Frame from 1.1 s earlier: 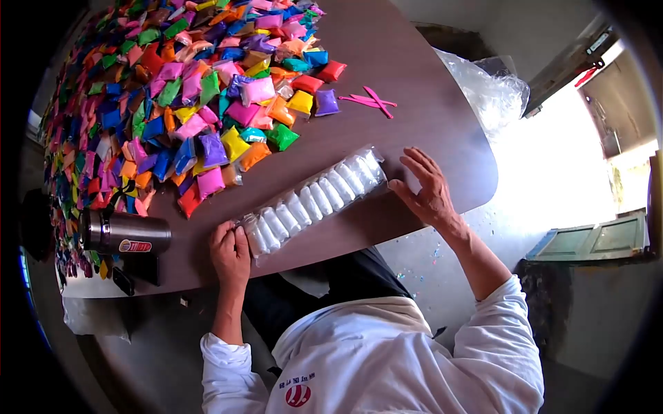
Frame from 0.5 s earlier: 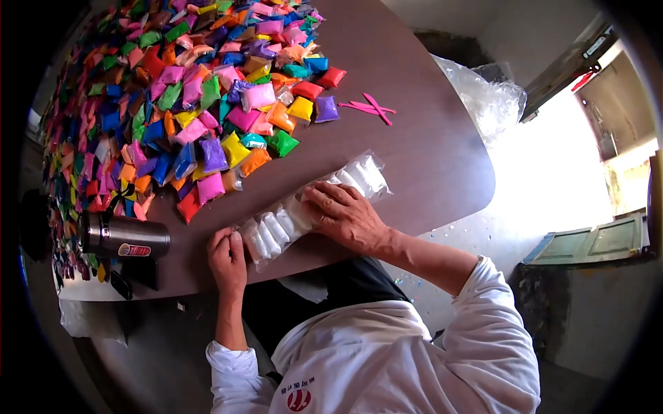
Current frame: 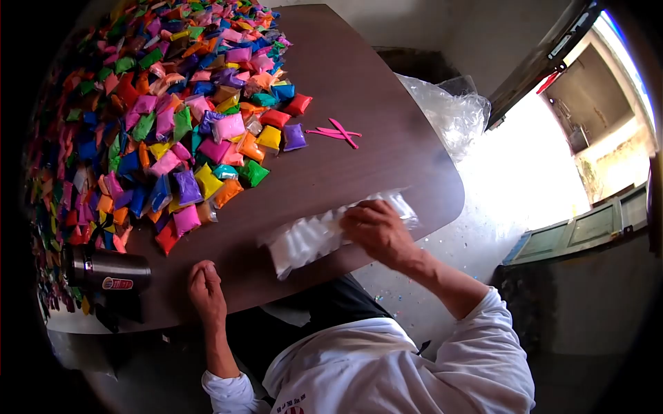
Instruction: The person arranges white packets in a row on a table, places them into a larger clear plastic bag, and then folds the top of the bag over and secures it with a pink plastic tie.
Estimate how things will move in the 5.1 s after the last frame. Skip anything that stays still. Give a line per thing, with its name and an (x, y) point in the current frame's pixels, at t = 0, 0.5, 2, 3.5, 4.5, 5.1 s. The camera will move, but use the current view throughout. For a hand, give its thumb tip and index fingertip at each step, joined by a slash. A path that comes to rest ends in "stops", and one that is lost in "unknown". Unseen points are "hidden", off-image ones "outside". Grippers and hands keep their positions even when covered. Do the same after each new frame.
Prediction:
clear plastic bag of white packets: (340, 230) (379, 207) (379, 207) (370, 101) (356, 78) (356, 78)
bunch of pink plastic sticks: (338, 134) (338, 134) (260, 194) (254, 205) stops
left hand: (208, 265)/(213, 265) (211, 266)/(216, 268) (217, 267)/(218, 269) (219, 267)/(217, 273) (226, 270)/(219, 280) (224, 271)/(219, 278)
right hand: (352, 236)/(345, 227) (380, 183)/(381, 184) (251, 219)/(254, 213) (375, 107)/(374, 90) (302, 108)/(308, 105) (306, 107)/(311, 96)

